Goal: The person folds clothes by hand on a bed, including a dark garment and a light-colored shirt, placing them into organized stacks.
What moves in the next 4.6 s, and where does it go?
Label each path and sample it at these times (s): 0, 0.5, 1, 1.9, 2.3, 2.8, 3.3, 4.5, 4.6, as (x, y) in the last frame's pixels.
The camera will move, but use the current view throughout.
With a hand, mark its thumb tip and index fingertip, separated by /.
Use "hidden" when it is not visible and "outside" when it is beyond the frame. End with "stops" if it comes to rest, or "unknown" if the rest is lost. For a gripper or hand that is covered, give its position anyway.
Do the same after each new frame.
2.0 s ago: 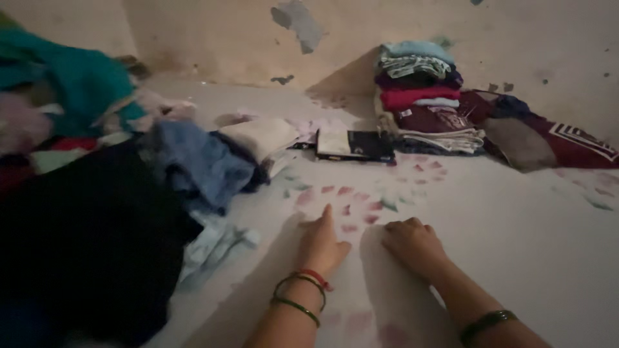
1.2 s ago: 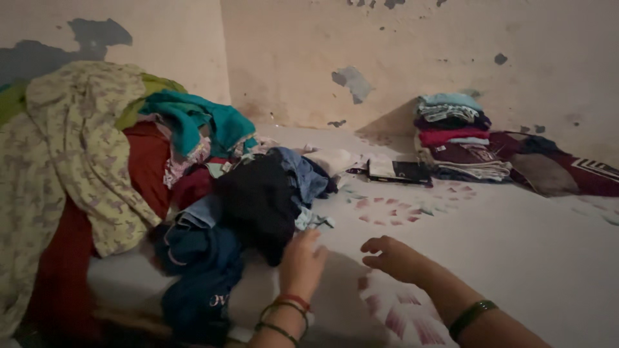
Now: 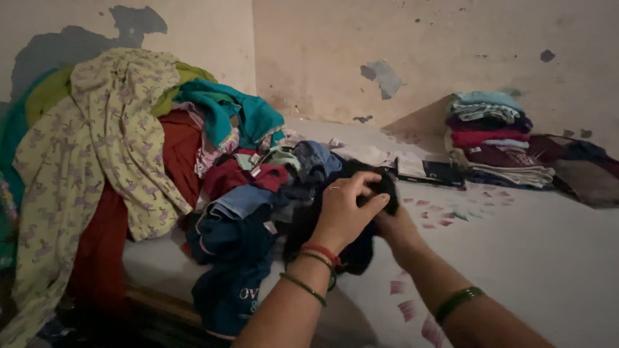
black shorts: (353, 213) (460, 245) (466, 273) (518, 244) (542, 242) (529, 203) (480, 253) stops
left hand: (385, 199)/(377, 180) (381, 264)/(370, 236) (461, 268)/(456, 259) (511, 186)/(505, 165) (595, 172)/(571, 161) (453, 179)/(452, 191) (424, 241)/(401, 226) (413, 242)/(409, 247) (415, 242)/(411, 246)
right hand: (373, 204)/(368, 203) (549, 200)/(531, 208) (539, 277)/(532, 293) (566, 164)/(576, 146) (530, 200)/(532, 209) (525, 204)/(552, 190) (555, 268)/(571, 254) (577, 272)/(572, 273) (571, 274)/(577, 278)

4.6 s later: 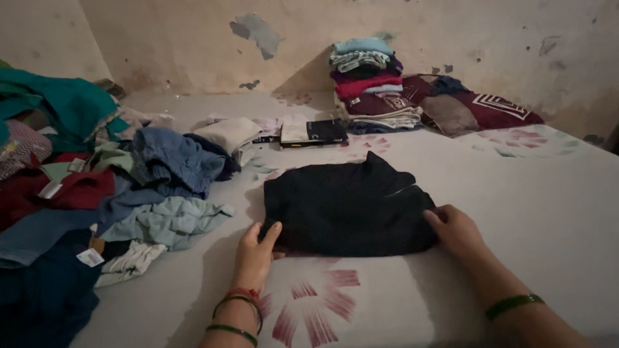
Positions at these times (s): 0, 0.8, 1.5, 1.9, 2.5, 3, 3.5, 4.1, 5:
black shorts: (348, 210) (351, 238) (364, 258) (356, 253) (347, 234) (355, 229) (357, 229) (353, 231) (371, 252)
left hand: (278, 223)/(280, 226) (274, 252)/(259, 249) (330, 257)/(322, 235) (329, 195)/(326, 197) (304, 206)/(296, 200) (294, 186)/(285, 178) (333, 210)/(325, 199) (329, 205)/(328, 201) (342, 208)/(346, 205)
right hand: (428, 210)/(435, 211) (451, 251)/(451, 233) (424, 232)/(420, 208) (425, 208)/(429, 202) (384, 189)/(391, 185) (403, 188)/(405, 187) (399, 174)/(390, 175) (399, 176)/(393, 171) (455, 222)/(448, 216)

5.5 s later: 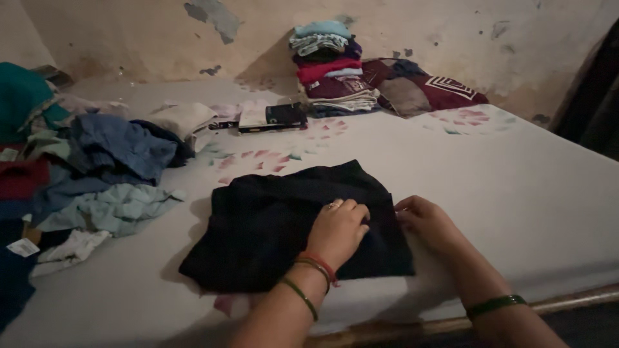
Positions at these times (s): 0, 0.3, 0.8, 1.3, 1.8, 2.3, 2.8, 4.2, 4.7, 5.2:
black shorts: (290, 227) (291, 227) (294, 226) (290, 229) (292, 225) (286, 222) (285, 225) (313, 221) (281, 182) (266, 140)
left hand: (369, 229)/(366, 220) (373, 230)/(368, 219) (373, 213)/(369, 212) (375, 204)/(370, 195) (370, 197)/(370, 195) (389, 187)/(383, 185) (359, 201)/(360, 195) (265, 220)/(262, 207) (204, 134)/(201, 120) (181, 100)/(184, 90)
right hand: (400, 214)/(396, 211) (401, 222)/(395, 210) (392, 219)/(387, 204) (391, 213)/(387, 200) (392, 208)/(389, 199) (400, 186)/(402, 175) (406, 216)/(391, 200) (403, 210)/(397, 201) (365, 114)/(360, 101) (350, 107)/(347, 89)

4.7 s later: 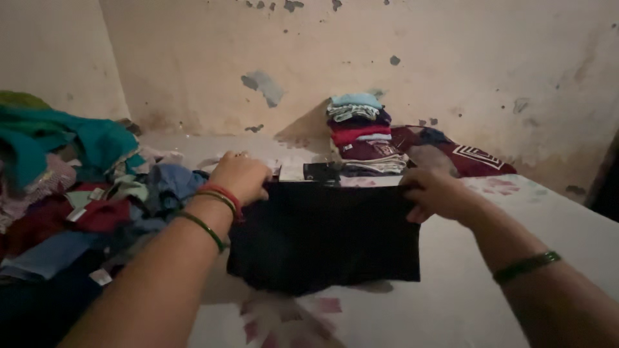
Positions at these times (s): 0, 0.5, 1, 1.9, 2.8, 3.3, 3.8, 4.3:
black shorts: (327, 235) (314, 196) (316, 245) (337, 269) (347, 274) (339, 275) (346, 280) (345, 283)
left hand: (264, 188)/(262, 176) (245, 158)/(248, 150) (256, 274)/(260, 268) (355, 290)/(355, 265) (356, 294)/(348, 260) (308, 255)/(315, 227) (301, 269)/(296, 260) (284, 236)/(287, 230)
right hand: (404, 178)/(400, 167) (390, 171)/(387, 155) (409, 274)/(395, 263) (379, 270)/(384, 253) (395, 237)/(396, 227) (440, 297)/(419, 293) (420, 263)/(413, 277) (395, 233)/(393, 226)

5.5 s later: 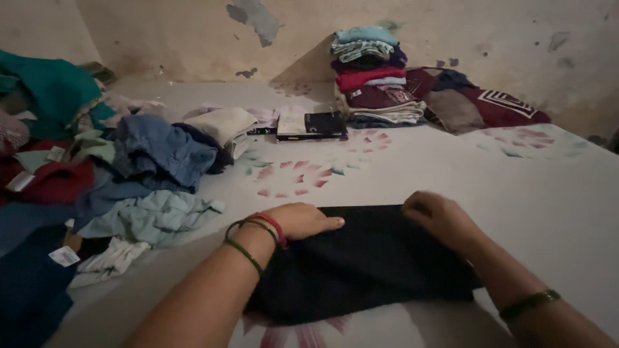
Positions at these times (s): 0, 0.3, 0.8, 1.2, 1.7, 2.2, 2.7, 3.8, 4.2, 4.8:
black shorts: (358, 263) (354, 264) (356, 261) (359, 259) (356, 257) (355, 256) (352, 262) (346, 262) (340, 261) (340, 258)
left hand: (342, 222)/(323, 230) (338, 236)/(320, 237) (316, 234)/(314, 229) (318, 208)/(310, 208) (318, 207)/(306, 204) (312, 213)/(300, 211) (308, 212)/(295, 208) (328, 242)/(299, 212) (267, 225)/(257, 206) (264, 219)/(254, 211)
right hand: (408, 213)/(407, 207) (410, 289)/(408, 270) (426, 251)/(418, 249) (427, 220)/(424, 214) (410, 202)/(416, 198) (413, 202)/(418, 183) (351, 229)/(348, 213) (371, 225)/(382, 204) stops

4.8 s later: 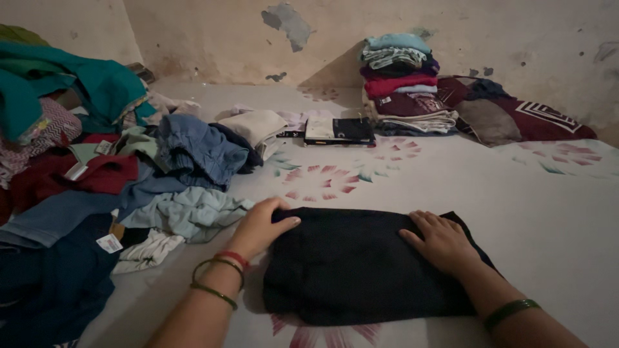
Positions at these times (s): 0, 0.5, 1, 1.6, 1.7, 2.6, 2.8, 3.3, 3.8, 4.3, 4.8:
black shorts: (368, 265) (368, 266) (368, 266) (374, 266) (378, 267) (382, 266) (382, 266) (382, 266) (382, 266) (381, 264) (387, 266)
left hand: (295, 221)/(286, 212) (290, 227)/(281, 221) (290, 223)/(277, 215) (371, 312)/(356, 251) (376, 314)/(366, 256) (328, 326)/(329, 316) (320, 330)/(330, 325) (384, 245)/(392, 230) (410, 285)/(376, 232) (429, 274)/(401, 223) (431, 285)/(409, 227)
right hand: (404, 233)/(414, 215) (404, 233)/(414, 214) (404, 233)/(413, 213) (406, 236)/(404, 219) (407, 236)/(406, 218) (523, 303)/(483, 270) (515, 300)/(478, 271) (421, 262)/(396, 235) (422, 245)/(425, 220) (451, 238)/(468, 238) (452, 230)/(451, 219)

